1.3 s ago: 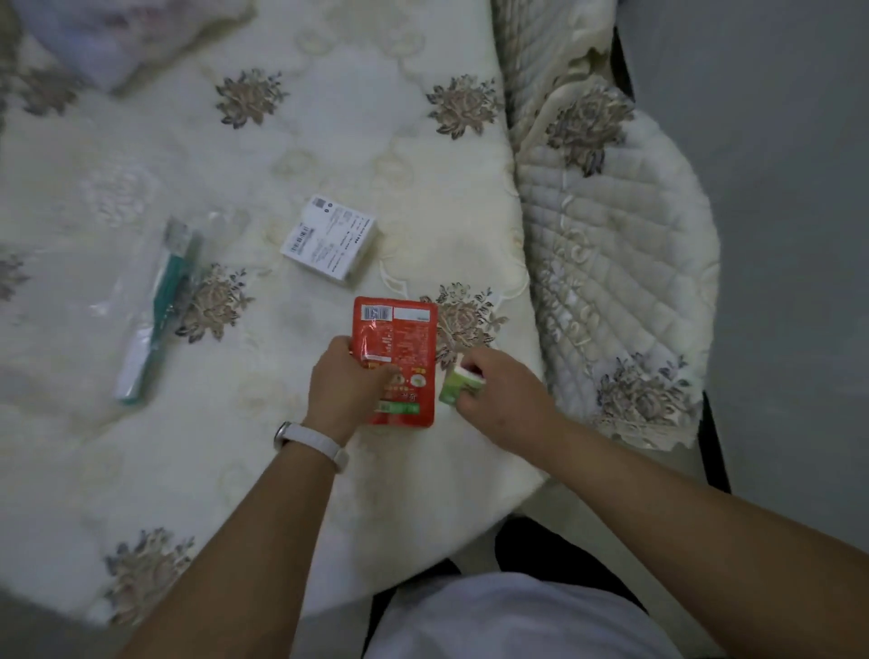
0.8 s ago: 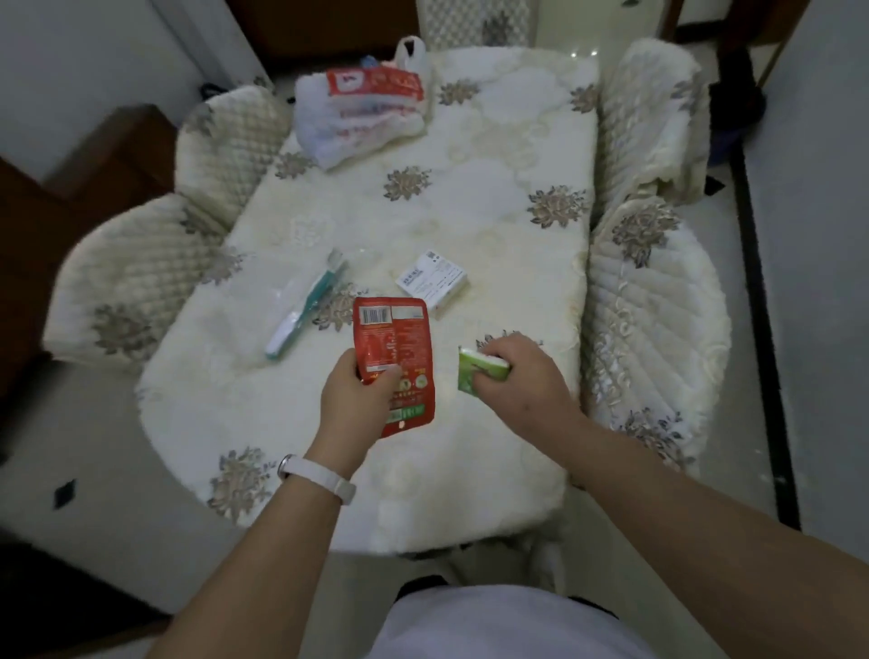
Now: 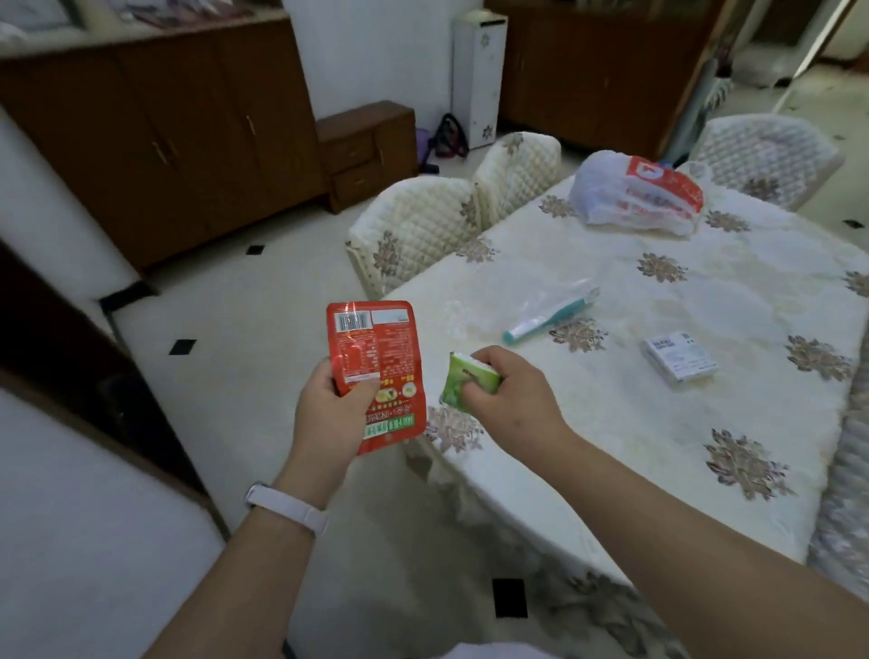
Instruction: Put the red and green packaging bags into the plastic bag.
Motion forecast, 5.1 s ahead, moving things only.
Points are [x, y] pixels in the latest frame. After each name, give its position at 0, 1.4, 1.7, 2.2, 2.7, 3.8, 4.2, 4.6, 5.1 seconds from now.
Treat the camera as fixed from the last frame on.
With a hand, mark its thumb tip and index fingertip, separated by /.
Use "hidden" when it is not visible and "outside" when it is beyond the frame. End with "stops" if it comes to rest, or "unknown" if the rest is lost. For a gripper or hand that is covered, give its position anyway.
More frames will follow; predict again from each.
red snack pouch: [376, 374] [231, 207] [175, 175] [185, 155] [223, 99] [312, 65] [370, 56] [432, 46] [492, 50]
small green packet: [468, 382] [295, 208] [231, 173] [238, 161] [268, 104] [336, 78] [388, 75] [444, 59] [500, 62]
left hand: [375, 369]/[369, 353] [229, 204]/[225, 195] [172, 171]/[171, 165] [182, 151]/[181, 146] [221, 95]/[220, 91] [312, 65]/[313, 61] [370, 56]/[372, 51] [431, 46]/[434, 43] [491, 50]/[495, 47]
right hand: [467, 383]/[463, 374] [296, 205]/[294, 199] [232, 173]/[228, 165] [239, 159]/[237, 154] [269, 102]/[268, 98] [337, 77]/[339, 75] [389, 75]/[390, 71] [446, 58]/[448, 56] [501, 62]/[502, 58]

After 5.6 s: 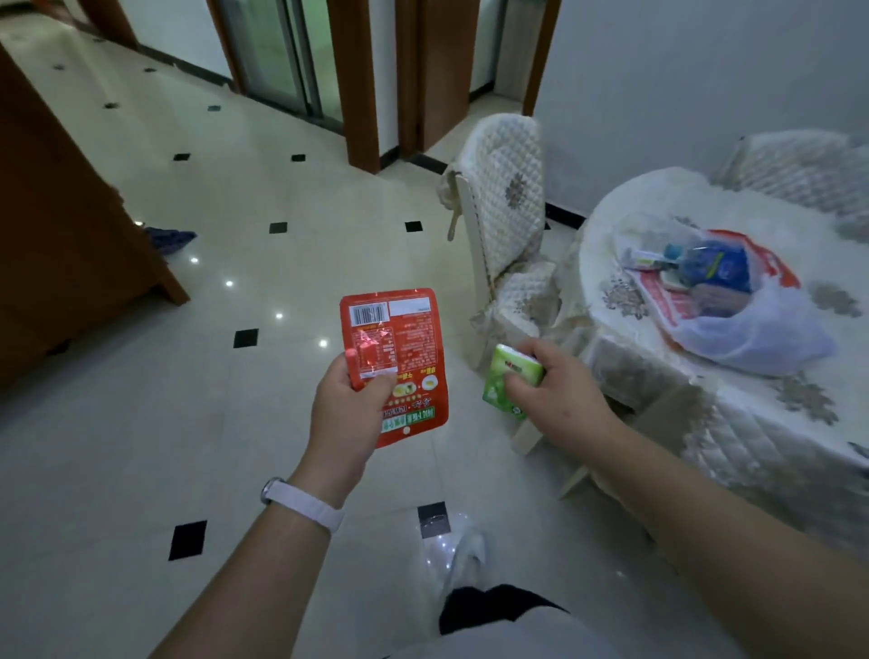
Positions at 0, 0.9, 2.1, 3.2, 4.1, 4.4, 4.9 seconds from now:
red snack pouch: [395, 364] [576, 231] [672, 265] [692, 309] [730, 292] stops
small green packet: [512, 379] [646, 254] [714, 299] hidden [702, 305] stops
white plastic bag with red print: [726, 299] [726, 299] [726, 299] [706, 294] [706, 311] [721, 315] [721, 315]
left hand: [392, 362]/[389, 347] [583, 205]/[589, 195] [697, 222]/[704, 221] [718, 264]/[731, 266] [719, 242]/[744, 245] [709, 263]/[739, 271] [770, 381]/[818, 396]
right hand: [510, 373]/[507, 364] [649, 240]/[651, 235] [732, 278]/[745, 292] [783, 290]/[777, 295] [761, 274]/[766, 285] [738, 284]/[752, 300] [778, 408]/[810, 449]

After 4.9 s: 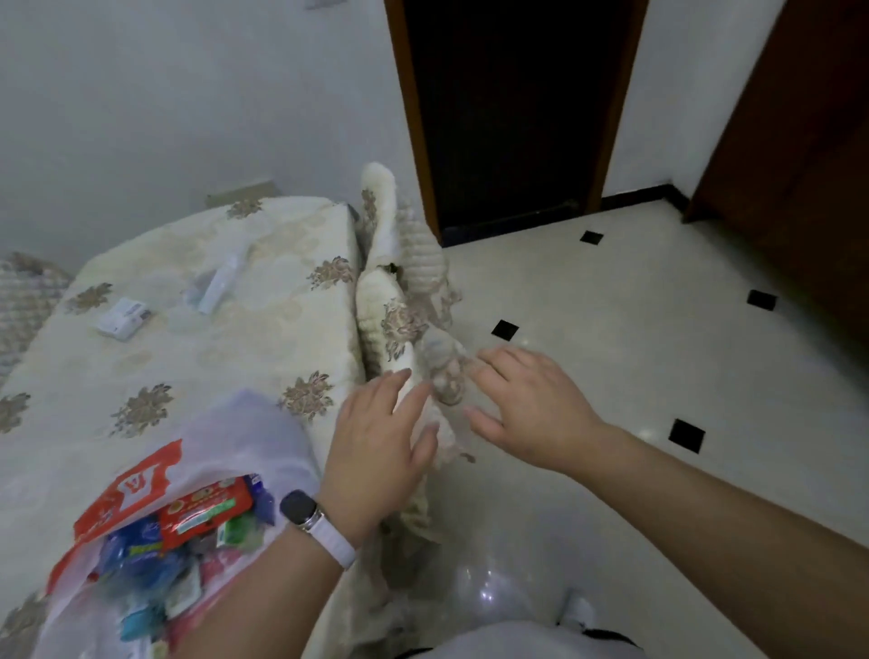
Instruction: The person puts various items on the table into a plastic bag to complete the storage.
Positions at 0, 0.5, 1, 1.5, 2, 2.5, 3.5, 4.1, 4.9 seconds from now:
left hand: [427, 426]/[420, 388] [576, 319]/[564, 293] [549, 197]/[545, 181] [504, 138]/[501, 125] [493, 79]/[486, 73] [446, 73]/[436, 70] [301, 88]/[290, 92] [228, 103]/[214, 111] [187, 179]/[179, 195]
right hand: [472, 410]/[479, 379] [631, 312]/[635, 289] [588, 183]/[596, 177] [531, 126]/[536, 123] [512, 65]/[511, 69] [464, 56]/[457, 59] [309, 77]/[302, 81] [228, 85]/[216, 94] [166, 156]/[154, 170]

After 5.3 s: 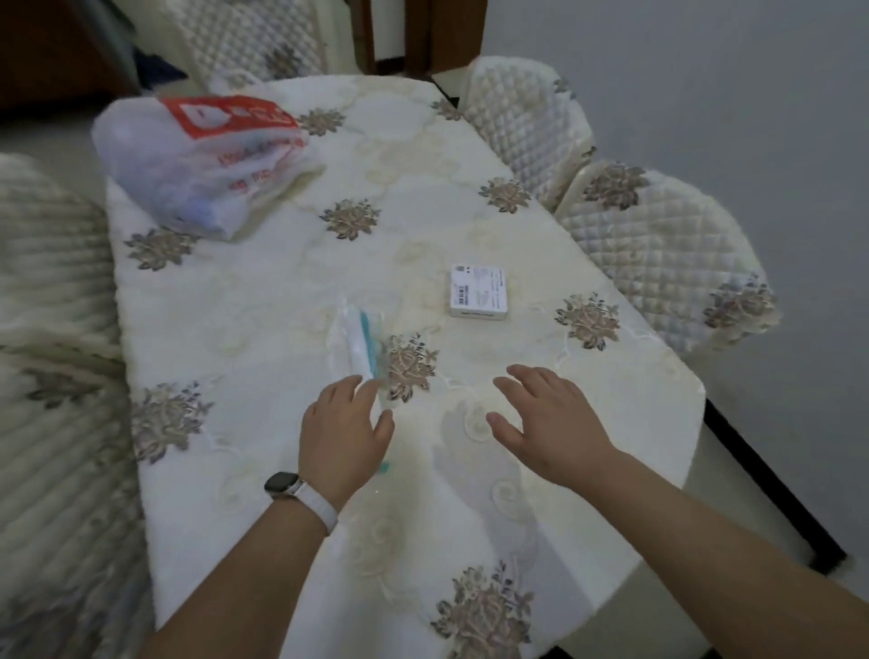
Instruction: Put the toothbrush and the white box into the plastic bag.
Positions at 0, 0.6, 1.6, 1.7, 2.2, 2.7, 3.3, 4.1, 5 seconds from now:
teal toothbrush in clear wrapper: [364, 370] [365, 394] [360, 450] [356, 468] [264, 580] outside outside outside outside
small white box: [478, 291] [471, 291] [474, 380] [470, 393] [424, 463] outside outside outside outside
left hand: [385, 418]/[373, 397] [384, 377]/[337, 361] [377, 446]/[369, 449] [373, 468]/[366, 468] [267, 595]/[259, 597] outside outside outside outside
right hand: [495, 417]/[503, 392] [472, 295]/[480, 265] [466, 395]/[478, 343] [462, 413]/[475, 356] [424, 466]/[438, 450] outside outside outside outside

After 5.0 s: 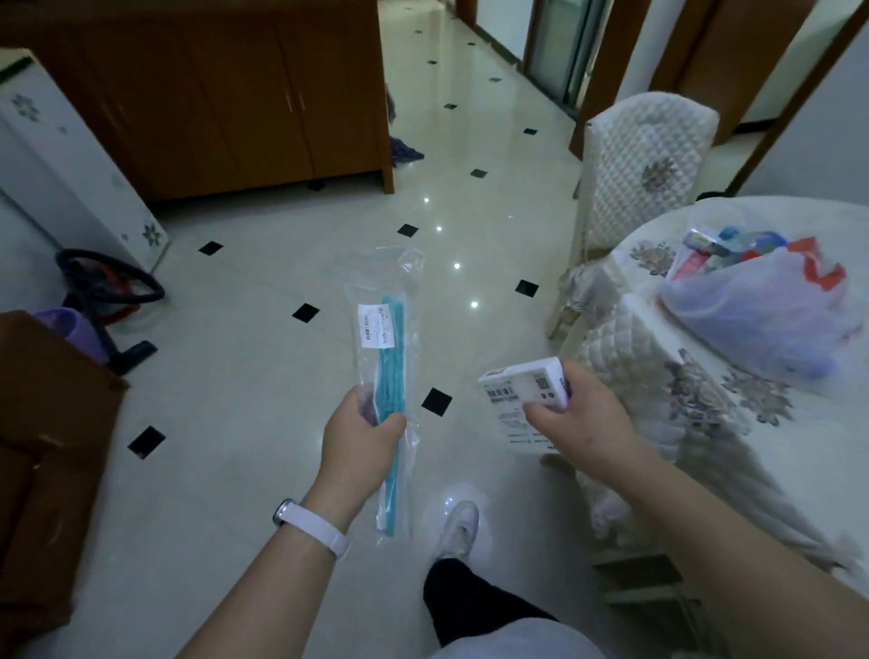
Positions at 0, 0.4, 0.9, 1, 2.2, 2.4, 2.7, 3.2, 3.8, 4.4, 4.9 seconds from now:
teal toothbrush in clear wrapper: [388, 410] [392, 252] [446, 192] [455, 181] [662, 184] [682, 195] [707, 211] [732, 214] [759, 255] [779, 274] [781, 274]
small white box: [527, 404] [494, 247] [522, 182] [526, 167] [726, 210] [731, 222] [733, 234] [755, 245] [761, 244] [767, 264] [764, 253]
left hand: [400, 414]/[398, 393] [401, 255]/[406, 237] [453, 186]/[454, 166] [461, 173]/[465, 153] [665, 173]/[674, 172] [690, 181]/[700, 186] [716, 194]/[713, 197] [740, 206]/[746, 184] [779, 236]/[783, 247] [788, 257]/[799, 262] [742, 254]/[814, 264]
right hand: [531, 405]/[534, 383] [496, 250]/[502, 239] [526, 187]/[533, 177] [530, 172]/[540, 163] [731, 212]/[758, 220] [736, 225]/[761, 236] [738, 239]/[750, 249] [760, 248]/[760, 257] [760, 249]/[756, 257] [776, 272]/[774, 284] [762, 292]/[765, 317]

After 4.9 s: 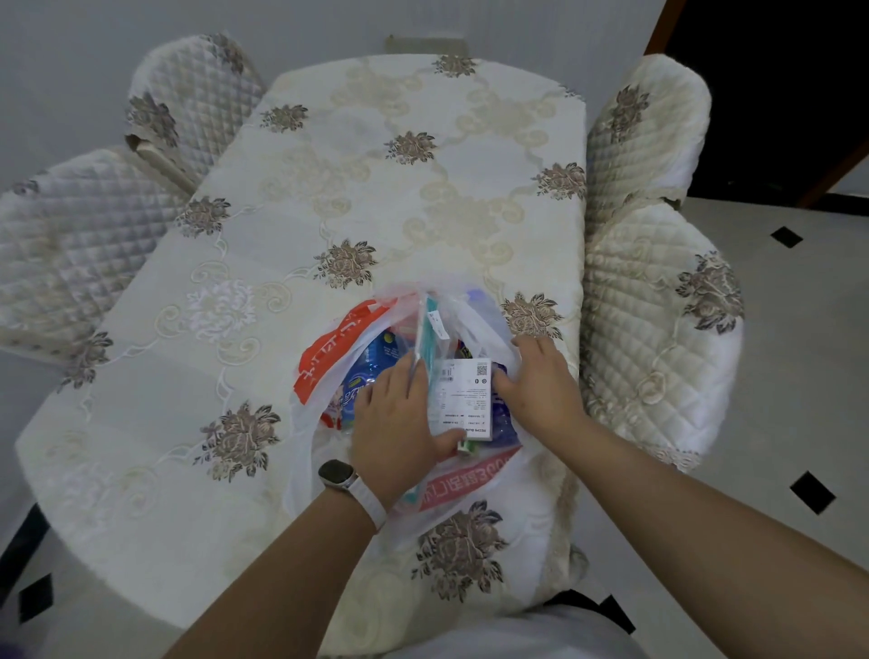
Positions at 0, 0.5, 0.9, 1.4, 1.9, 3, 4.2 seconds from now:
teal toothbrush in clear wrapper: [424, 380] [436, 376] [432, 393] [425, 419] [430, 368] [415, 385] [415, 385]
small white box: [460, 398] [463, 400] [461, 424] [456, 461] [468, 402] [451, 388] hidden
white plastic bag with red print: [407, 397] [409, 402] [407, 407] [407, 407] [407, 406] [416, 410] [406, 451]
left hand: [466, 423]/[420, 352] [465, 434]/[447, 382] [428, 440]/[440, 411] [448, 483]/[437, 433] [460, 431]/[446, 386] [323, 494]/[294, 456] [253, 607]/[260, 635]
right hand: [497, 366]/[513, 346] [515, 338]/[521, 359] [549, 331]/[548, 354] [557, 326]/[550, 345] [539, 350]/[538, 372] [508, 466]/[510, 462] [584, 573]/[626, 601]

